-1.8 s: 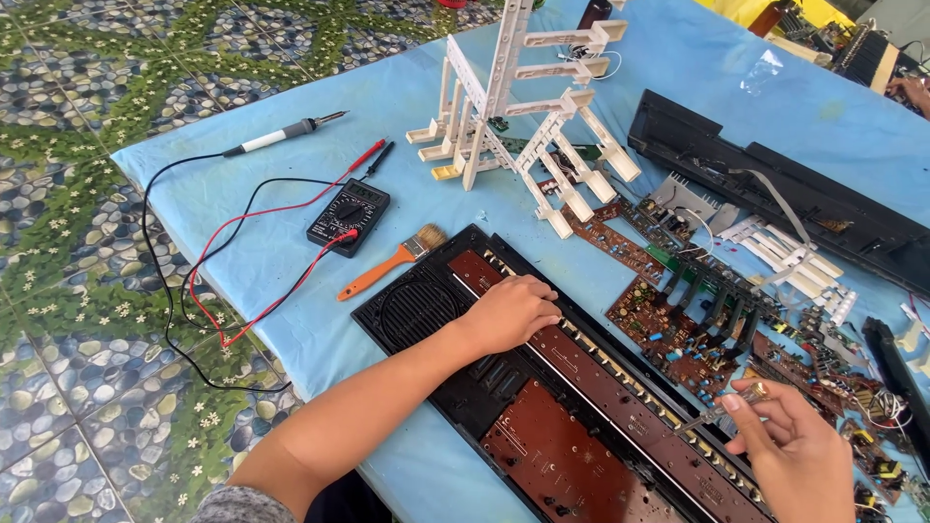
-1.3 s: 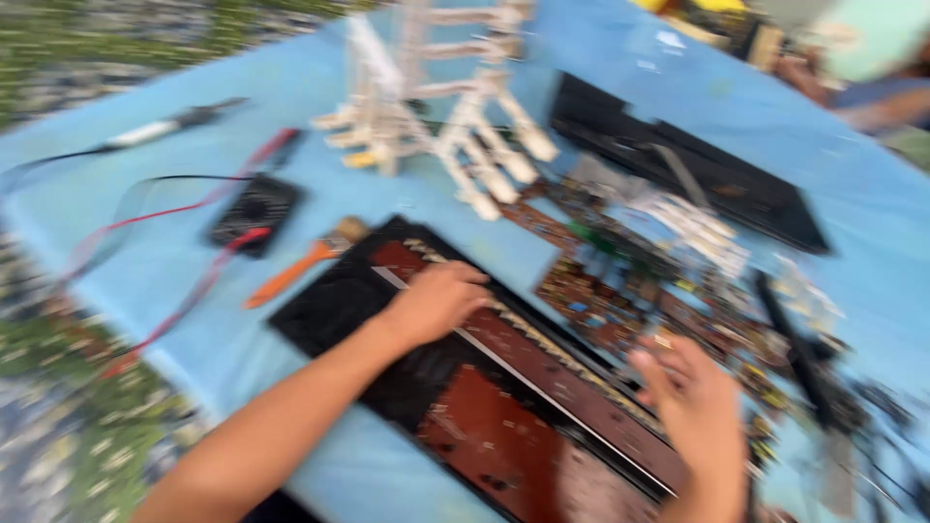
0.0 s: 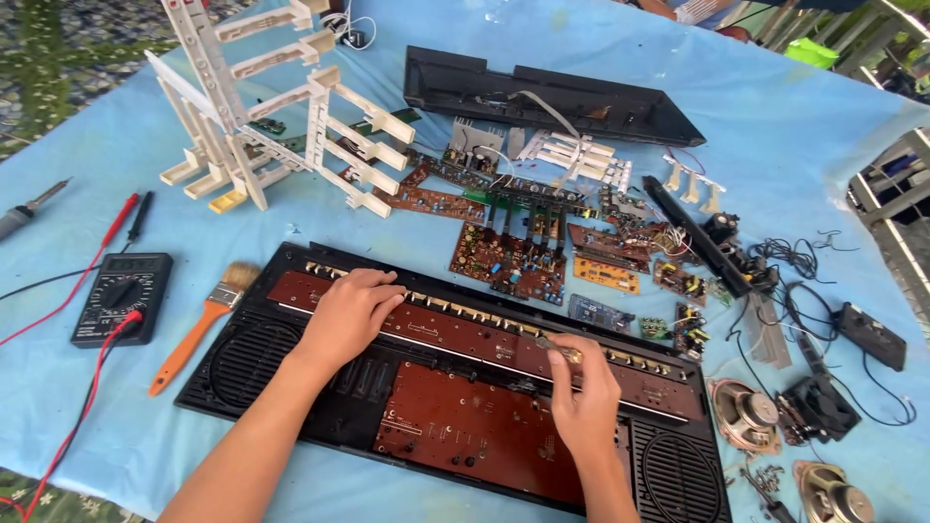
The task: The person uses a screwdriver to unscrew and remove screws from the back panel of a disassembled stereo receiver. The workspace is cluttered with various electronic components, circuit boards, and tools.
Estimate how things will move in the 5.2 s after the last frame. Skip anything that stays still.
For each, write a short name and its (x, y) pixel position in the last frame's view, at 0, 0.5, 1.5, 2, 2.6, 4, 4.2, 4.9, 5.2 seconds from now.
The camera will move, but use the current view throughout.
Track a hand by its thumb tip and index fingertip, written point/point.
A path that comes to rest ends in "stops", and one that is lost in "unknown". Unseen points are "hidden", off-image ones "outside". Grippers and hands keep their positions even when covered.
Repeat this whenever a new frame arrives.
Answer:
clear tester screwdriver with brass cap: (552, 346) (574, 357) (593, 353) (584, 350) (557, 309) (571, 302) (571, 301) (573, 306) (570, 309)
right hand: (558, 354)/(555, 342) (582, 357)/(583, 343) (595, 350)/(598, 341) (587, 345)/(589, 336) (570, 300)/(571, 282) (586, 289)/(583, 275) (579, 289)/(581, 280) (577, 291)/(586, 300) (574, 293)/(583, 301)

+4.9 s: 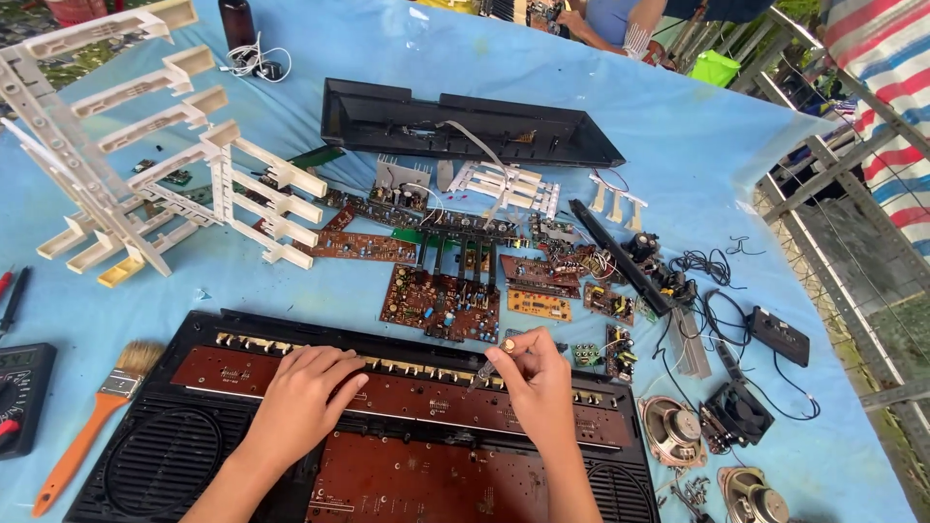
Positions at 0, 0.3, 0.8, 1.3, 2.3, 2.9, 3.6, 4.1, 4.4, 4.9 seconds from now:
clear tester screwdriver with brass cap: (491, 365) (489, 368) (487, 360) (501, 362) (527, 356) (530, 351) (536, 360) (525, 356) stops
right hand: (494, 350)/(504, 357) (491, 353)/(501, 358) (491, 353)/(493, 352) (508, 355)/(507, 342) (529, 345)/(533, 336) (542, 340)/(533, 327) (544, 349)/(528, 333) (533, 350)/(515, 332) (530, 354)/(519, 324) (524, 359)/(513, 338)

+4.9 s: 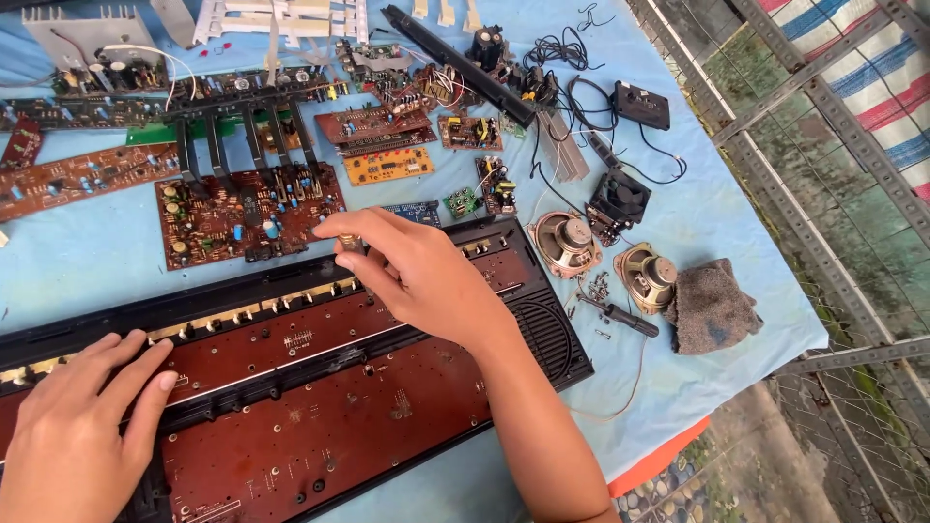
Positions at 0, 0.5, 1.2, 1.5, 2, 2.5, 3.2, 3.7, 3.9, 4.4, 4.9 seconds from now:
right hand: (348, 257)/(321, 234) (351, 249)/(337, 230) (352, 253)/(342, 232) (350, 253)/(341, 233) (354, 251)/(344, 230) (354, 251)/(344, 231) (356, 238)/(329, 210) (354, 243)/(326, 208) (355, 244)/(328, 208) (357, 257)/(350, 219) (358, 260)/(350, 222)

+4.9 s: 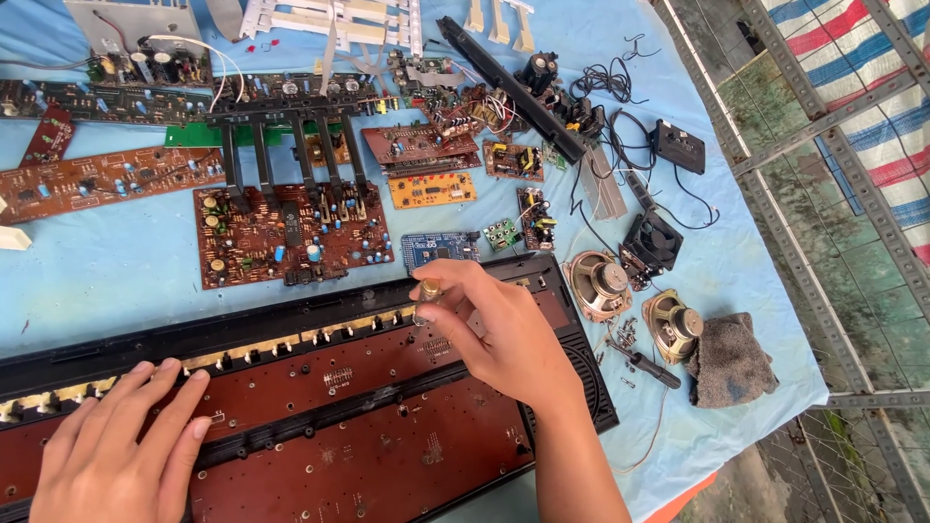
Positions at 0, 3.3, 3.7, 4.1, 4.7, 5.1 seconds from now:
clear tester screwdriver with brass cap: (426, 304) (434, 384) (432, 383) (446, 374) (479, 347) (478, 353)
right hand: (424, 316)/(422, 277) (432, 391)/(436, 373) (428, 392)/(433, 367) (464, 381)/(460, 343) (490, 352)/(520, 330) (491, 355)/(511, 334)

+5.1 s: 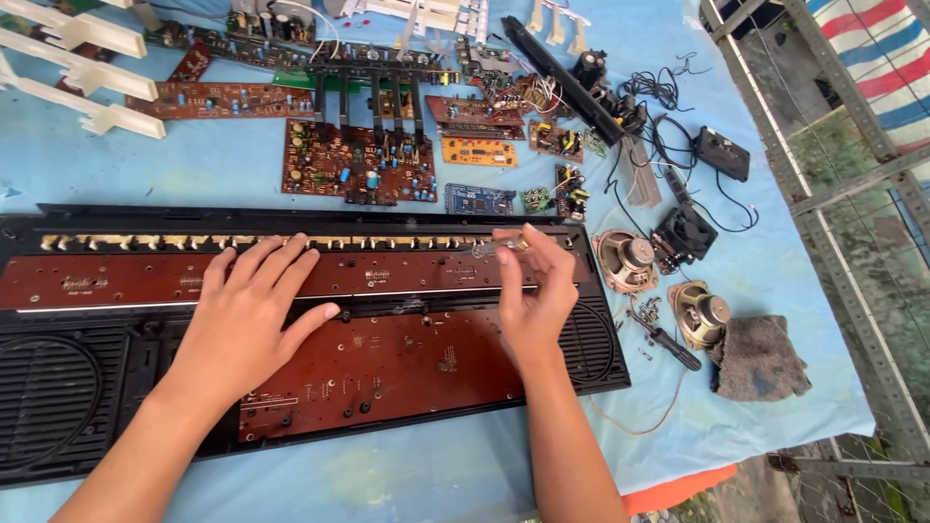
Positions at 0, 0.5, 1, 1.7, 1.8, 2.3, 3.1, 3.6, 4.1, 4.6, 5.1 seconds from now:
clear tester screwdriver with brass cap: (496, 247) (474, 225) (477, 227) (472, 241) (473, 237) (476, 239) (465, 247) stops
right hand: (507, 253)/(526, 231) (466, 227)/(478, 220) (471, 234)/(474, 227) (465, 242)/(470, 240) (467, 242)/(467, 238) (474, 247)/(464, 237) (459, 254)/(462, 250) (456, 254)/(465, 252) (455, 255)/(461, 254) (455, 258)/(456, 252) (462, 254)/(455, 244)

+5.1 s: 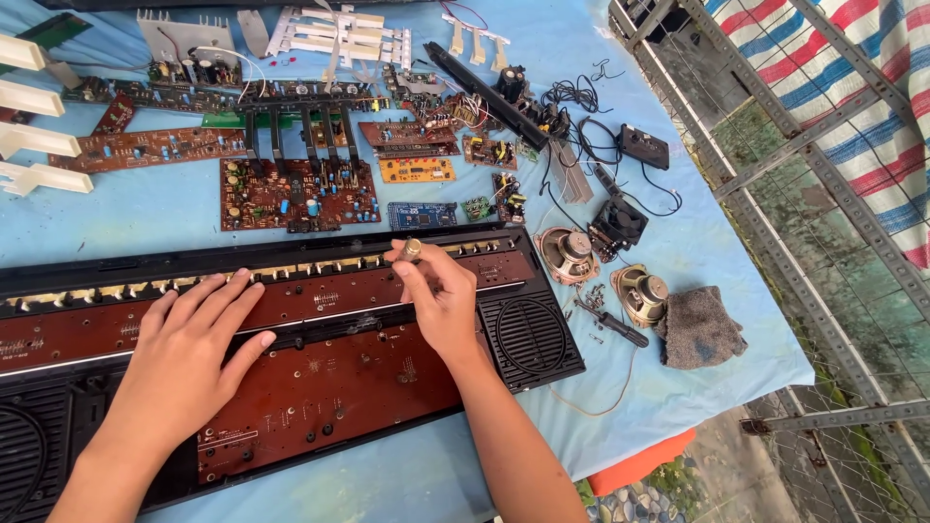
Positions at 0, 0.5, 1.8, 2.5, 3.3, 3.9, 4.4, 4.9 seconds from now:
clear tester screwdriver with brass cap: (408, 257) (406, 255) (408, 253) (406, 249) (388, 263) (389, 261) (391, 258) (396, 249)

